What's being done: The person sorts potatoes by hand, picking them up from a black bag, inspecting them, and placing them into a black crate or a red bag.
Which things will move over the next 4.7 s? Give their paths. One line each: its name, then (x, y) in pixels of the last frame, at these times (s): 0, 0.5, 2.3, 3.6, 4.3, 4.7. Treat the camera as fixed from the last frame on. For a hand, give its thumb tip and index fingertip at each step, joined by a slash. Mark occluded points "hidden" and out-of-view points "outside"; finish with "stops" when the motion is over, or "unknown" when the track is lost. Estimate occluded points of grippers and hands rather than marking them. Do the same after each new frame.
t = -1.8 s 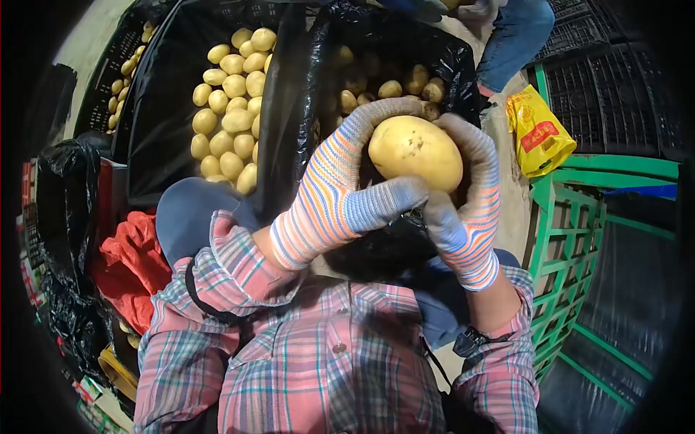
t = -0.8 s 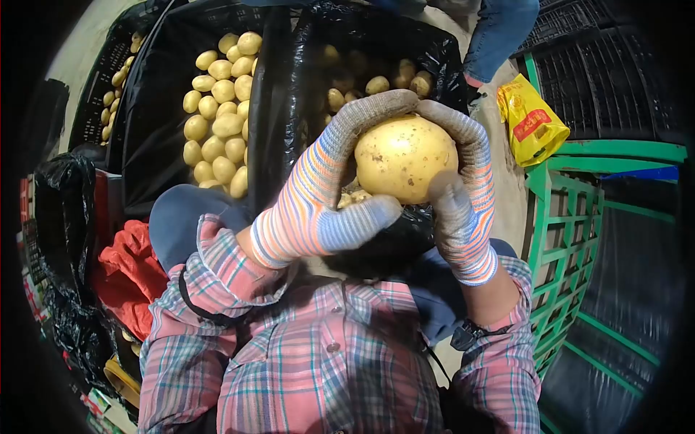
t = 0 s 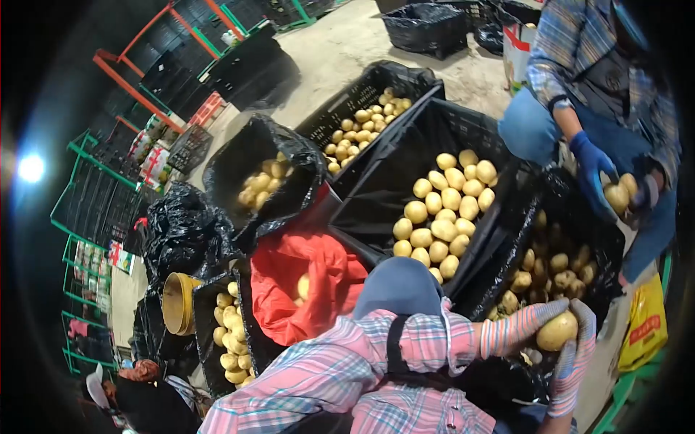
smooth yellow potato: (557, 331) (558, 347) hidden (545, 307) (545, 307) (551, 319)
left hand: (567, 297)/(571, 324) (560, 343)/(570, 329) (554, 337)/(552, 325) (550, 268)/(561, 287) (550, 281)/(563, 290) (554, 292)/(562, 282)
right hand: (567, 338)/(577, 309) (594, 301)/(580, 293) (573, 319)/(560, 304) (576, 323)/(569, 332) (554, 327)/(571, 296) (530, 338)/(568, 297)

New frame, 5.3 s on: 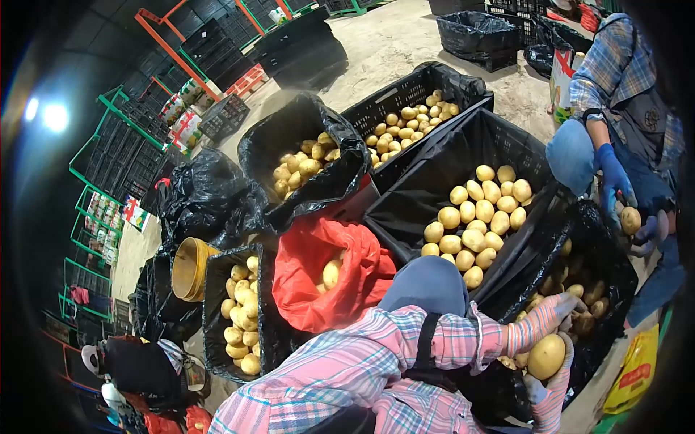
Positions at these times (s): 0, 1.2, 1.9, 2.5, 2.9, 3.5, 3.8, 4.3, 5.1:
smooth yellow potato: (546, 356) (564, 340) (561, 328) (563, 345) (563, 356) (567, 351) (557, 359) (560, 366) (577, 339)
left hand: (577, 304)/(581, 311) (577, 324)/(584, 318) (568, 287)/(580, 313) (574, 307)/(582, 324) (580, 322)/(583, 326) (581, 322)/(584, 315) (577, 328)/(582, 324) (576, 337)/(584, 328) (582, 350)/(595, 315)
right hand: (531, 374)/(567, 333) (548, 356)/(585, 325) (582, 364)/(578, 356) (547, 364)/(584, 333) (579, 351)/(583, 340) (568, 352)/(581, 343) (574, 342)/(582, 336) (583, 331)/(586, 330) (580, 361)/(587, 323)

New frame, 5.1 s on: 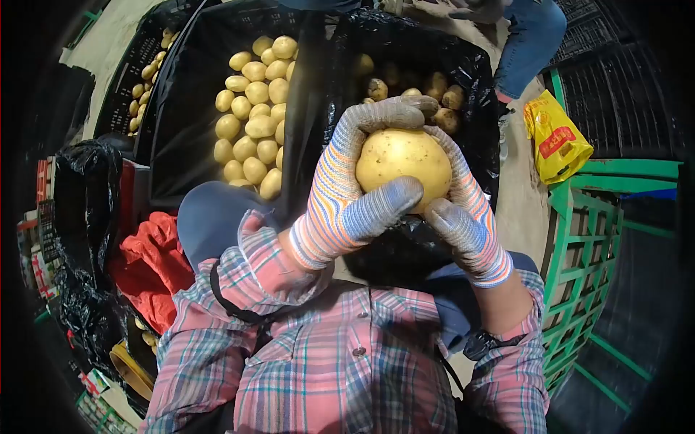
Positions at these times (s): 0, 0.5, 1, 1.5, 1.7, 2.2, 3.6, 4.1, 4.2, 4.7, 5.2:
smooth yellow potato: (404, 168) (377, 154) (276, 174) (62, 215) hidden hidden hidden hidden hidden hidden hidden
large round speckled potato: hidden hidden hidden hidden hidden hidden (466, 175) (451, 170) (442, 172) (434, 178) (440, 192)
left hand: (418, 187)/(412, 114) (407, 171)/(385, 110) (248, 131)/(275, 126) (58, 210)/(64, 187) (76, 142)/(81, 113) (286, 42)/(314, 38) (469, 209)/(452, 120) (398, 121)/(463, 167) (397, 123)/(455, 168) (417, 146)/(434, 146) (432, 162)/(439, 153)
right hand: (436, 202)/(416, 129) (387, 207)/(406, 122) (392, 196)/(404, 128) (440, 168)/(428, 135) (441, 139)/(431, 133) (374, 157)/(387, 154) (503, 137)/(477, 134) (504, 145)/(478, 124) (502, 152)/(469, 124) (445, 160)/(450, 136) (465, 144)/(457, 137)

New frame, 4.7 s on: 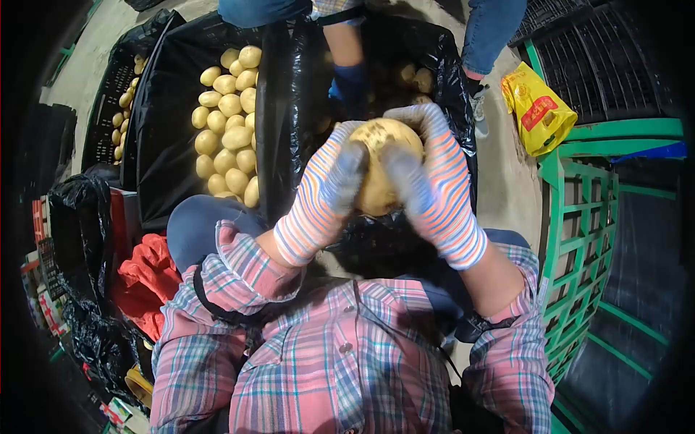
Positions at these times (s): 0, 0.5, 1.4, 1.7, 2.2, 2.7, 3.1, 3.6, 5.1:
large round speckled potato: (382, 165) (394, 178) (384, 166) (387, 151) (382, 154) (375, 161) (102, 145) (42, 245) hidden
left hand: (351, 136)/(385, 132) (371, 149)/(391, 139) (346, 119)/(379, 122) (377, 154)/(379, 107) (355, 124)/(379, 113) (330, 114)/(370, 117) (76, 161)/(106, 127) (34, 265)/(38, 236) (258, 54)/(295, 50)
right hand: (386, 144)/(396, 119) (411, 125)/(407, 119) (418, 183)/(408, 114) (452, 128)/(392, 122) (441, 138)/(374, 154) (423, 138)/(397, 116) (431, 137)/(404, 109) (424, 154)/(398, 131) (358, 143)/(357, 127)

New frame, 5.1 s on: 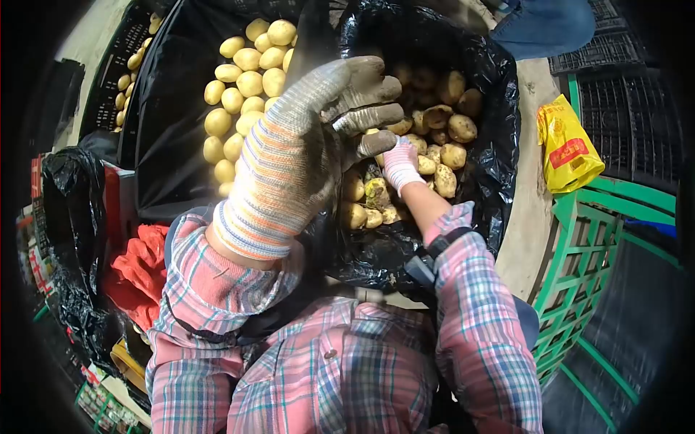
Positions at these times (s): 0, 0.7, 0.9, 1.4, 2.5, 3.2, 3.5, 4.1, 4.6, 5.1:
large oblong potato: hidden (511, 241) (525, 255) (520, 249) (498, 238) (490, 232) (492, 235) (494, 243) (495, 254) (489, 256)
left hand: (318, 64)/(366, 62) (524, 308)/(511, 163) (522, 313)/(515, 184) unknown
right hand: (389, 154)/(390, 136) (565, 238)/(507, 189) (552, 262)/(547, 201) (584, 247)/(526, 214) (473, 270)/(544, 177) (481, 258)/(536, 172) (525, 253)/(523, 168) (533, 231)/(539, 211) (542, 233)/(538, 211) (503, 282)/(527, 265)

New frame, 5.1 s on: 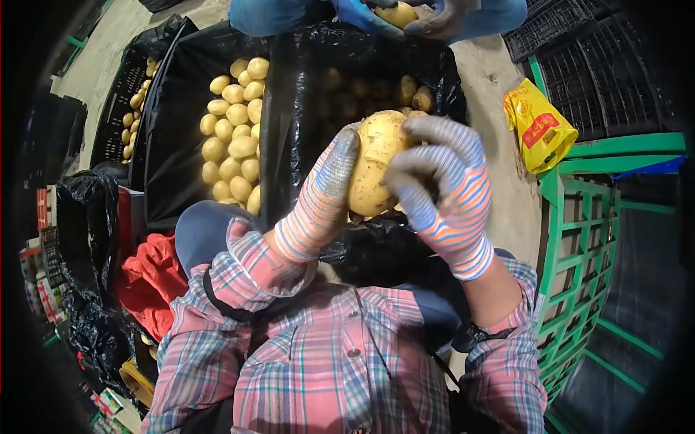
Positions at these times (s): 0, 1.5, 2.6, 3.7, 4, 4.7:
large oblong potato: (379, 163) (139, 369) hidden hidden hidden hidden
dirt-patched potato: hidden hidden hidden (352, 173) (350, 172) (405, 163)
left hand: (341, 124)/(391, 127) (124, 369)/(132, 357) (78, 169)/(96, 121) (259, 72)/(281, 55) (267, 66)/(288, 57) (406, 216)/(401, 108)
right hand: (395, 178)/(407, 157) (432, 153)/(409, 145) (392, 144)/(397, 150) (357, 182)/(358, 165) (356, 186)/(349, 159) (462, 110)/(406, 126)

